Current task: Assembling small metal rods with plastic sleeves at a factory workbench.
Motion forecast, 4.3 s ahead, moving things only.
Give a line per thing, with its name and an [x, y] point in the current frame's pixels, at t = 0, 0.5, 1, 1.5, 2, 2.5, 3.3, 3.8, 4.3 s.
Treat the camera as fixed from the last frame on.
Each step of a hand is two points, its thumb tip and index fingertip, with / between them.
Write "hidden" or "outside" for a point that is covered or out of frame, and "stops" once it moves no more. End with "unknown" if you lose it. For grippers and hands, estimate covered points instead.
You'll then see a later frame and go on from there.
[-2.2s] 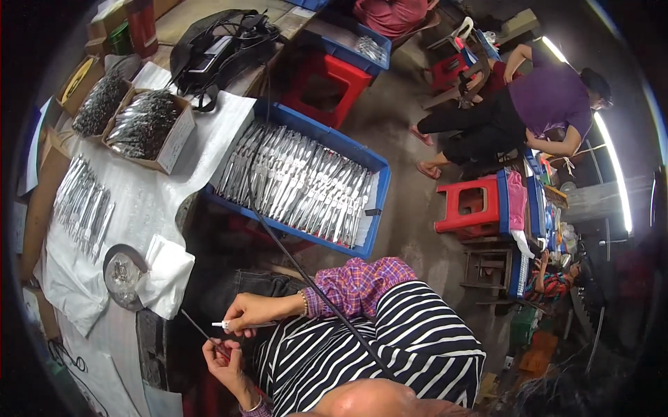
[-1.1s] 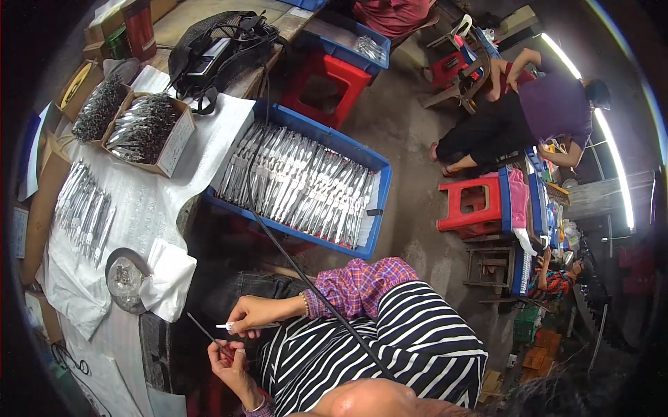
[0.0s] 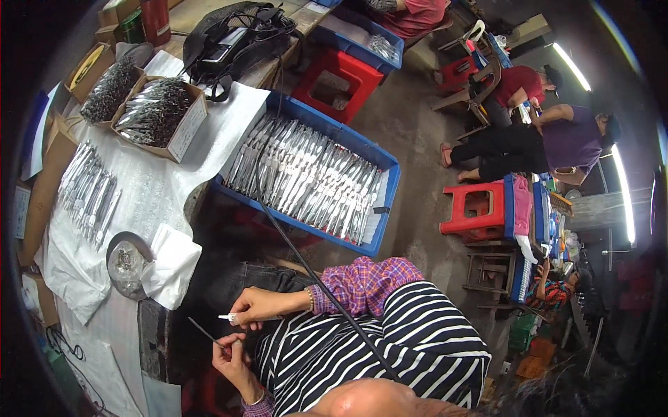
red-handled screwdriver: [215, 341] [215, 345] [221, 341] [222, 340] [225, 339] [228, 338] [229, 338] [230, 334] [223, 328]
metal drawing compass with white plastic head: [243, 318] [244, 318] [245, 326] [246, 327] [247, 328] [247, 328] [249, 328] [250, 323] [256, 305]
left hand: [235, 339]/[232, 339] [236, 340]/[235, 340] [241, 339]/[242, 339] [242, 336]/[243, 338] [242, 335]/[244, 339] [246, 338]/[245, 337] [247, 337]/[247, 338] [246, 336]/[246, 337] [246, 330]/[240, 331]
right hand: [234, 322]/[236, 327] [235, 322]/[236, 324] [247, 335]/[239, 326] [250, 337]/[242, 329] [251, 339]/[244, 329] [251, 336]/[244, 330] [253, 337]/[246, 331] [252, 335]/[244, 326] [255, 314]/[249, 310]

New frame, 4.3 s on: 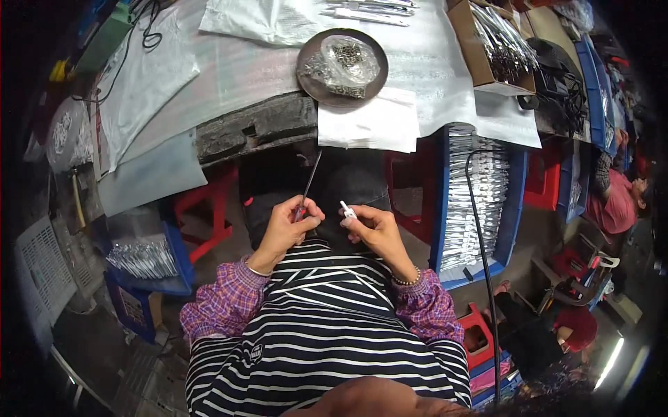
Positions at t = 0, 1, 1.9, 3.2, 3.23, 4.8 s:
red-handled screwdriver: [305, 195] [311, 199] [310, 202] [314, 207] [315, 205] hidden
metal drawing compass with white plastic head: [353, 218] [350, 220] [348, 220] [348, 219] [349, 218] [324, 208]
left hand: [319, 220]/[314, 214] [320, 222]/[320, 218] [317, 228]/[321, 225] [321, 228]/[324, 226] [322, 227]/[325, 225] [288, 139]/[294, 117]
right hand: [345, 222]/[341, 212] [344, 224]/[340, 214] [342, 225]/[338, 214] [343, 224]/[338, 215] [344, 223]/[339, 215] [321, 210]/[318, 206]

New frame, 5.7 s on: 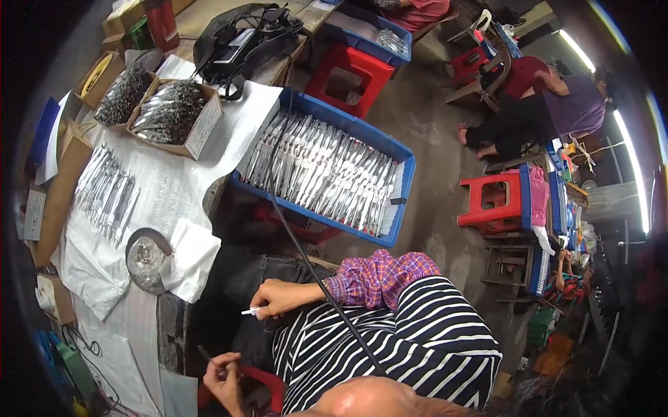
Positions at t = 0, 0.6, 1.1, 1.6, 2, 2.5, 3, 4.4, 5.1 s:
red-handled screwdriver: [214, 364] [247, 341] [252, 341] [256, 349] [254, 348] [258, 344] [259, 347] [265, 344] [269, 346]
metal drawing compass with white plastic head: [261, 311] [261, 304] [261, 301] [262, 302] [262, 302] [263, 302] [263, 301] [272, 294] [269, 298]
left hand: [229, 362]/[227, 357] [260, 353]/[254, 344] [266, 357]/[256, 346] [268, 357]/[260, 352] [267, 356]/[259, 350] [269, 353]/[261, 348] [266, 356]/[259, 343] [272, 354]/[262, 342] [270, 356]/[269, 342]
right hand: [259, 317]/[258, 316] [260, 310]/[254, 308] [260, 308]/[257, 307] [262, 308]/[257, 307] [261, 309]/[258, 307] [263, 308]/[257, 306] [262, 308]/[256, 305] [270, 300]/[264, 298] [270, 300]/[262, 296]

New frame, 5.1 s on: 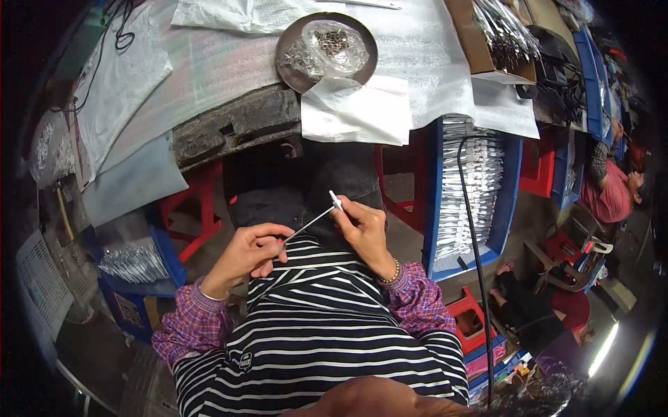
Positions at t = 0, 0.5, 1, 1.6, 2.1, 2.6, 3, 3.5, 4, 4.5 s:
red-handled screwdriver: [289, 239] [290, 234] [293, 227] [292, 232] [290, 229] [289, 231] [291, 225] [293, 208] [313, 201] [305, 199]
metal drawing compass with white plastic head: [340, 207] [342, 205] [342, 202] [343, 202] [343, 202] [337, 202] [336, 198] [337, 209] [329, 208] [324, 213]
left hand: [280, 247]/[292, 234] [287, 240]/[294, 230] [285, 238]/[294, 221] [285, 247]/[291, 227] [285, 242]/[293, 222] [287, 235]/[292, 231] [287, 240]/[290, 225] [294, 230]/[292, 217] [315, 227]/[311, 210] [317, 228]/[310, 208]

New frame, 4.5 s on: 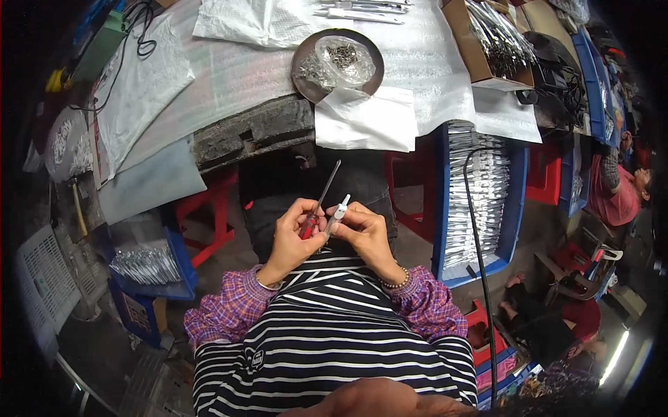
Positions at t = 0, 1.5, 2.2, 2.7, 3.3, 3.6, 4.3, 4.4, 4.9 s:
red-handled screwdriver: [317, 204] [131, 227] [269, 224] [306, 201] [285, 192] [127, 261] [143, 200] [148, 206] [166, 206]
metal drawing compass with white plastic head: [335, 218] [336, 219] [325, 217] [337, 231] [333, 231] [336, 229] [489, 204] [483, 200] [468, 202]
small white wiping cloth: hidden hidden [287, 222] [313, 218] [294, 211] [141, 247] hidden hidden hidden
left hand: [328, 232]/[322, 213] [143, 225]/[135, 221] [268, 225]/[260, 214] [306, 210]/[303, 196] [283, 208]/[279, 194] [135, 251]/[126, 250] [160, 219]/[155, 214] [158, 206]/[151, 197] [178, 208]/[172, 196]
right hand: [332, 227]/[328, 213] [331, 211]/[323, 205] [322, 224]/[313, 209] [332, 231]/[322, 221] [329, 220]/[313, 227] [333, 227]/[320, 232] [497, 212]/[503, 206] [494, 211]/[498, 205] [487, 212]/[487, 203]

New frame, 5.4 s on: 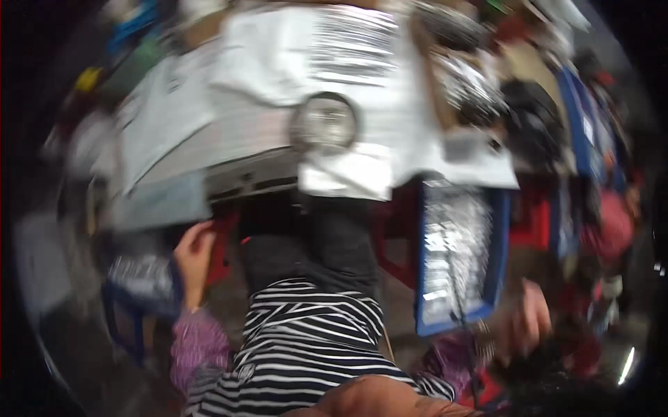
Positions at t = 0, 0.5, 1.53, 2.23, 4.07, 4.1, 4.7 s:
red-handled screwdriver: [207, 231] [242, 221] [127, 148] [116, 133] [292, 202] [295, 217] [312, 250]
metal drawing compass with white plastic head: hidden hidden hidden hidden [333, 235] [333, 246] [361, 260]
left hand: [219, 223]/[217, 212] [245, 234]/[242, 222] [139, 155]/[136, 143] [122, 138]/[123, 130] [297, 206]/[307, 201] [300, 217]/[310, 212] [300, 261]/[310, 248]
right hand: [529, 336]/[524, 347] [480, 394]/[484, 394] [513, 279]/[514, 269] [340, 275]/[327, 268] [357, 244]/[333, 244] [354, 244]/[331, 246] [360, 248]/[348, 245]

